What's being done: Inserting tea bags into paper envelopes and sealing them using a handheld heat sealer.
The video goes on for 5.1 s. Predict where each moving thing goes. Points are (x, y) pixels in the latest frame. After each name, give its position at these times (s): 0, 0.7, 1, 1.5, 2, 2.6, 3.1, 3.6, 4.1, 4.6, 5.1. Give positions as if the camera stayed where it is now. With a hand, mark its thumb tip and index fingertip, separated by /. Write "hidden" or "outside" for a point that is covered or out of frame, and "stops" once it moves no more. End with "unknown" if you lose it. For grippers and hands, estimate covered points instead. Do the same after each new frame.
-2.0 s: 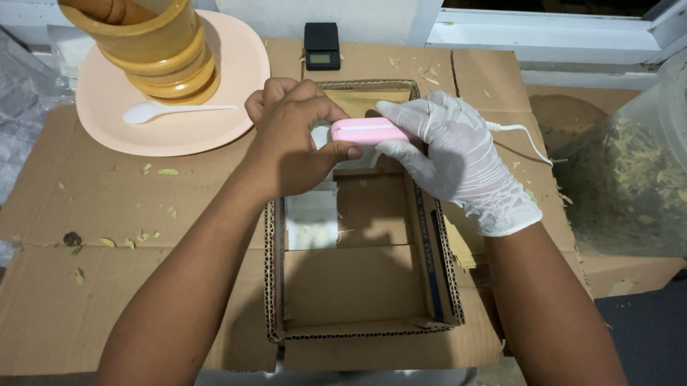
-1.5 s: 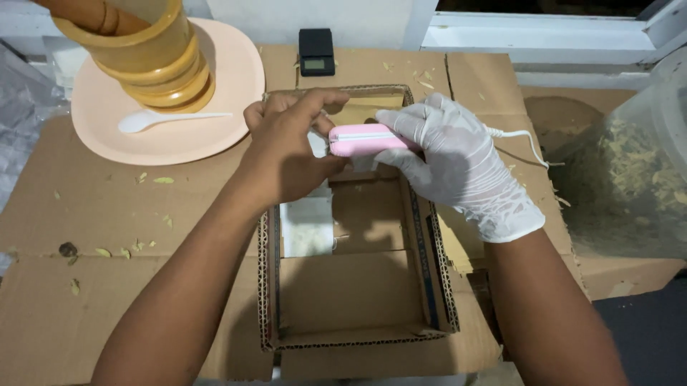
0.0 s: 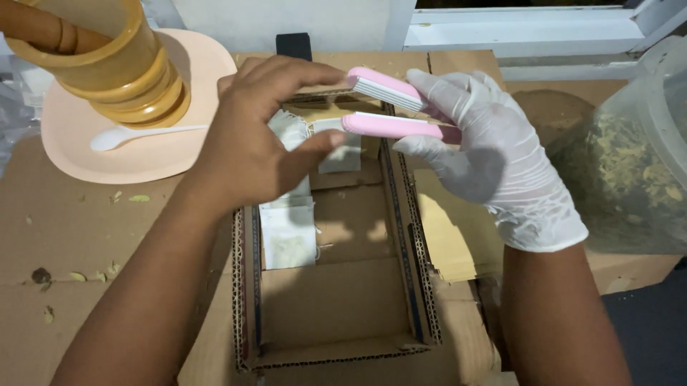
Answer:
pink handheld heat sealer: (413, 113) (551, 193) (550, 220) (538, 218) (555, 235) (527, 233) stops
brown paper envelope: (456, 227) (456, 227) (456, 227) (459, 228) (466, 217) (427, 147) (369, 163) (320, 155) (340, 160) (343, 162) (342, 172)
left hand: (347, 138)/(345, 80) (498, 187)/(505, 196) (488, 200)/(487, 217) (456, 213)/(456, 171) (490, 169)/(483, 169) (393, 103)/(378, 107) (304, 164)/(270, 103) (308, 163)/(303, 128) (320, 191)/(338, 112) (337, 202)/(351, 130) (344, 201)/(342, 131)
right hand: (403, 146)/(410, 77) (526, 197)/(569, 219) (525, 215)/(564, 242) (523, 217)/(511, 208) (537, 208)/(517, 196) (509, 178)/(508, 127) (408, 123)/(418, 78) (336, 134)/(346, 77) (343, 136)/(357, 100) (348, 147)/(355, 101) (331, 149)/(338, 94)

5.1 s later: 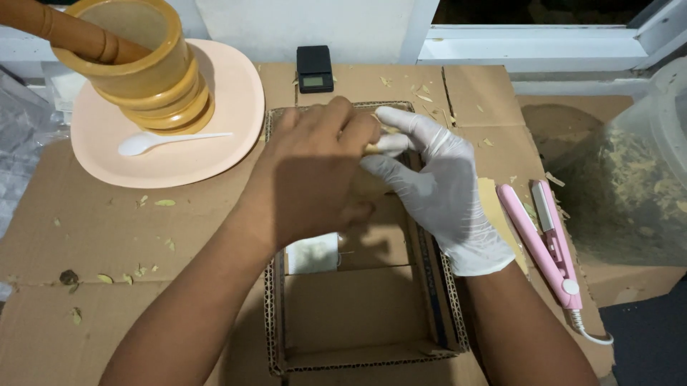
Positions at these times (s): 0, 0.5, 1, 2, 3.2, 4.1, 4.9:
brown paper envelope: (369, 180) (368, 149) (366, 145) (376, 144) (375, 141) (371, 148) (364, 147)
left hand: (372, 208)/(374, 141) (379, 165)/(360, 114) (367, 156)/(357, 112) (371, 191)/(357, 112) (371, 197)/(334, 104) (381, 193)/(353, 113) (374, 188)/(349, 105)
right hand: (366, 159)/(374, 107) (366, 158)/(378, 111) (367, 155)/(375, 114) (402, 140)/(410, 105) (393, 137)/(415, 83) (371, 162)/(415, 71) (370, 167)/(415, 65)

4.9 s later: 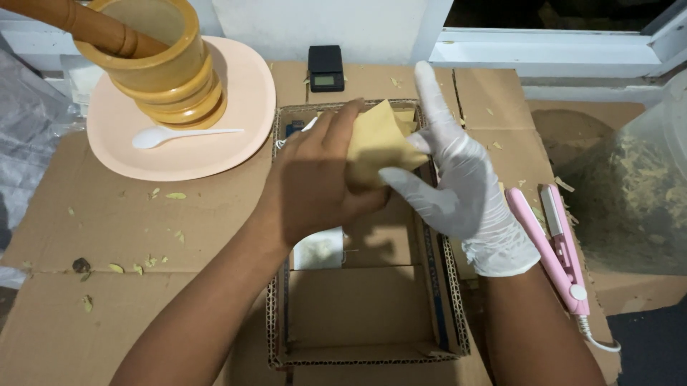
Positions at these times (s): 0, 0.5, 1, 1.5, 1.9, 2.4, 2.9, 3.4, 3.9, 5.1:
brown paper envelope: (376, 146) (371, 149) (369, 153) (365, 151) (361, 151) (353, 146) (347, 139) (343, 137) (346, 138) (373, 167)
filled white tea bag: hidden hidden hidden hidden hidden hidden (379, 176) (378, 171) (383, 144) (419, 116)
left hand: (384, 187)/(362, 104) (398, 193)/(357, 95) (396, 186)/(363, 109) (396, 183)/(351, 103) (397, 189)/(347, 115) (383, 174)/(339, 116) (375, 164)/(330, 110) (372, 156)/(321, 103) (370, 160)/(326, 106) (406, 204)/(360, 139)
right hand: (382, 166)/(430, 67) (380, 167)/(416, 81) (372, 173)/(424, 70) (412, 146)/(455, 60) (406, 147)/(398, 130) (390, 178)/(398, 144) (379, 137)/(393, 141) (388, 156)/(390, 121) (381, 138)/(395, 134) (456, 92)/(456, 69)

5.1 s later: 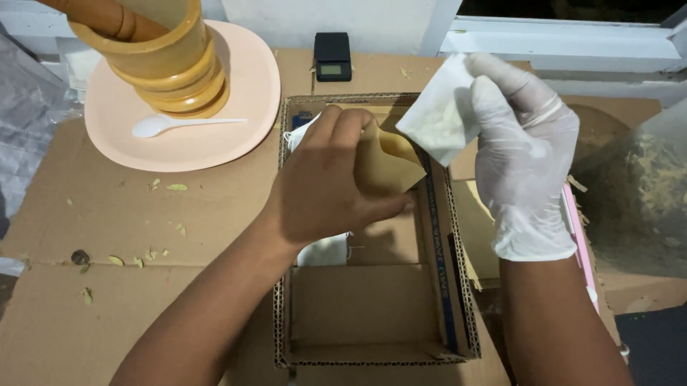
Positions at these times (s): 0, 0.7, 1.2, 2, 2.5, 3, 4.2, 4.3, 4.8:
brown paper envelope: (384, 163) (386, 172) (387, 172) (381, 164) (377, 164) (379, 156) (393, 144) (393, 144) (389, 153)
filled white tea bag: (442, 112) (432, 121) (420, 117) (409, 124) (405, 127) (406, 129) (431, 125) (425, 127) hidden
left hand: (419, 203)/(371, 133) (421, 212)/(378, 146) (414, 212)/(377, 133) (407, 205)/(369, 118) (404, 208)/(368, 130) (391, 194)/(362, 130) (391, 199)/(364, 117) (392, 200)/(365, 121) (392, 193)/(361, 133)
right hand: (478, 85)/(478, 60) (438, 115)/(454, 77) (416, 127)/(440, 91) (400, 138)/(450, 51) (387, 155)/(449, 46) (394, 150)/(445, 52) (406, 155)/(465, 50) (402, 155)/(453, 49) (390, 173)/(421, 79)

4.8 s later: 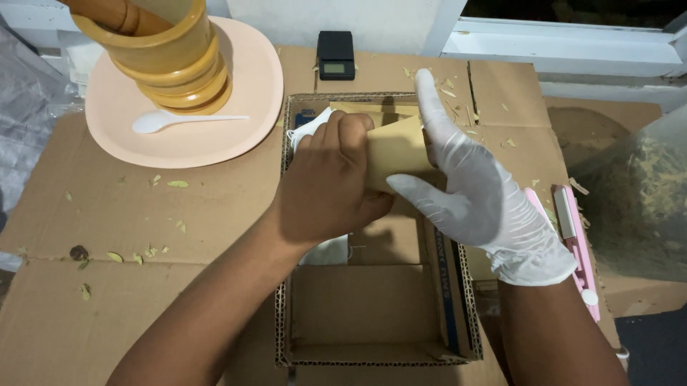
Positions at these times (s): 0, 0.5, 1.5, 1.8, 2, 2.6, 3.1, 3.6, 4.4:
left hand: (397, 194)/(367, 133) (405, 203)/(367, 137) (395, 197)/(369, 137) (406, 201)/(373, 116) (400, 203)/(369, 127) (402, 205)/(372, 126) (406, 208)/(377, 124) (409, 208)/(363, 118) (402, 207)/(368, 135)
right hand: (396, 174)/(429, 79) (389, 175)/(429, 76) (400, 151)/(455, 56) (392, 164)/(443, 69) (404, 135)/(462, 52) (422, 131)/(448, 71) (422, 148)/(450, 65) (396, 151)/(435, 67) (393, 178)/(408, 92)

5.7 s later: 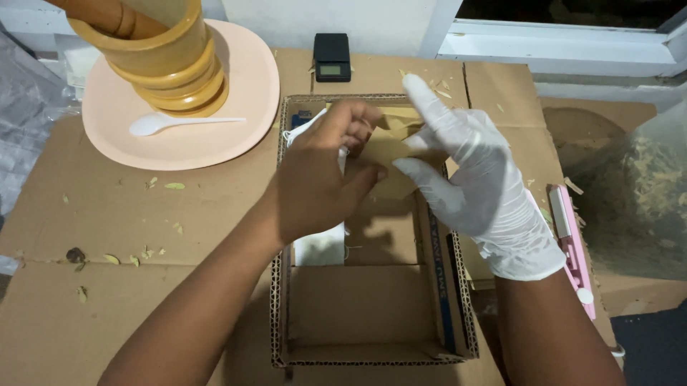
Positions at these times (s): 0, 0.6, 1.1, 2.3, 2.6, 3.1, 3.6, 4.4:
brown paper envelope: (392, 164) (385, 171) (383, 160) (389, 172) (375, 171) (355, 166) (353, 163) (341, 179)
left hand: (382, 174)/(378, 124) (354, 151)/(363, 144) (349, 143)/(341, 128) (370, 175)/(370, 127) (356, 173)/(365, 145) (330, 171)/(337, 136) (349, 174)/(347, 130) (336, 164)/(310, 124)
right hand: (401, 156)/(411, 81) (401, 151)/(416, 85) (406, 148)/(411, 103) (415, 155)/(400, 132) (400, 152)/(396, 118) (383, 175)/(376, 146) (386, 173)/(376, 143) (375, 186)/(364, 155)

